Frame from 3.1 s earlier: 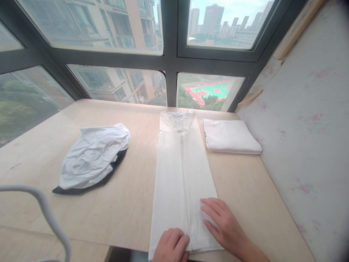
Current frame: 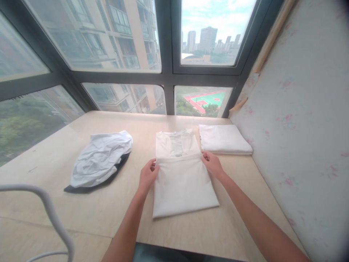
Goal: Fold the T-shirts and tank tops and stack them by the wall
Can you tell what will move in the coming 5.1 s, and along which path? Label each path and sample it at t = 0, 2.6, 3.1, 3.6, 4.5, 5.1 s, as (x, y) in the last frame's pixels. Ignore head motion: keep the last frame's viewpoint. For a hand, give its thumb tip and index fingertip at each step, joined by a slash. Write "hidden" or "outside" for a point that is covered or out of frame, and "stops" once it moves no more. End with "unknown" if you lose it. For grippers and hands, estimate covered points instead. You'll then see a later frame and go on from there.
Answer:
cream white T-shirt: (182, 177) (184, 200) (185, 202) (185, 202) (177, 181) (196, 203)
right hand: (202, 157)/(199, 153) (229, 240)/(215, 236) (233, 238)/(221, 235) (227, 192)/(221, 188) (184, 166)/(183, 158) (206, 191)/(204, 178)

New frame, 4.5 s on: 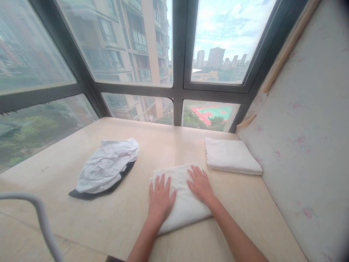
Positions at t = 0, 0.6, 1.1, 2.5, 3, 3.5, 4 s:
cream white T-shirt: (181, 197) (201, 225) (205, 229) (229, 177) (228, 154) (230, 154) (232, 155)
left hand: (173, 191)/(170, 178) (190, 221)/(190, 200) (172, 215)/(166, 199) (210, 160)/(207, 156) (215, 148)/(212, 146) (204, 166)/(206, 161) (180, 194)/(184, 188)
right hand: (189, 181)/(188, 171) (212, 213)/(210, 197) (238, 214)/(238, 204) (257, 162)/(250, 158) (249, 157)/(248, 153) (238, 157)/(236, 153) (192, 177)/(189, 171)

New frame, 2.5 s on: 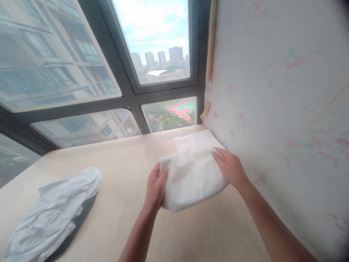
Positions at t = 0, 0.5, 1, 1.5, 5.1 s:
cream white T-shirt: (192, 178) (198, 148) stops
white tank top with black lettering: (52, 213) (52, 213) (52, 213) (52, 213) (169, 227)
left hand: (169, 168)/(170, 162) (185, 147)/(182, 146) (177, 170)/(179, 164) (156, 213)/(160, 204) outside
right hand: (214, 152)/(210, 149) (216, 145)/(215, 142) (206, 149)/(204, 145) (168, 187)/(164, 181) unknown

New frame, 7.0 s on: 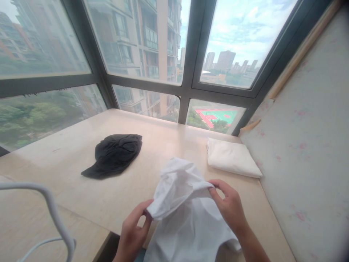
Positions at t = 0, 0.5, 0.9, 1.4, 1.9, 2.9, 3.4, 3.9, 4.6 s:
white tank top with black lettering: (185, 211) (189, 212) (191, 212) (195, 212) (190, 215) (191, 214) (182, 191) (174, 172) (173, 180)
left hand: (150, 211)/(152, 202) (153, 197)/(152, 192) (162, 203)/(164, 187) (174, 198)/(173, 204) (162, 189)/(162, 192) unknown
right hand: (211, 187)/(208, 185) (233, 200)/(229, 194) (223, 201)/(220, 194) (237, 198)/(232, 190) (212, 180)/(209, 187) (255, 187)/(253, 188) unknown

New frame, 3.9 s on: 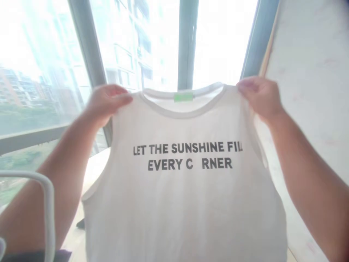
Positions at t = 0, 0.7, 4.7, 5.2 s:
white tank top with black lettering: (185, 196) (183, 216) (176, 231) (177, 228)
right hand: (241, 88)/(238, 85) (203, 216)/(197, 206) unknown

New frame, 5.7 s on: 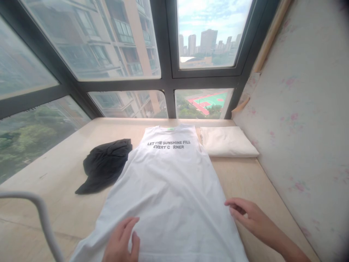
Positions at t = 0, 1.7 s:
right hand: (231, 209)/(224, 207) (217, 155)/(214, 150)

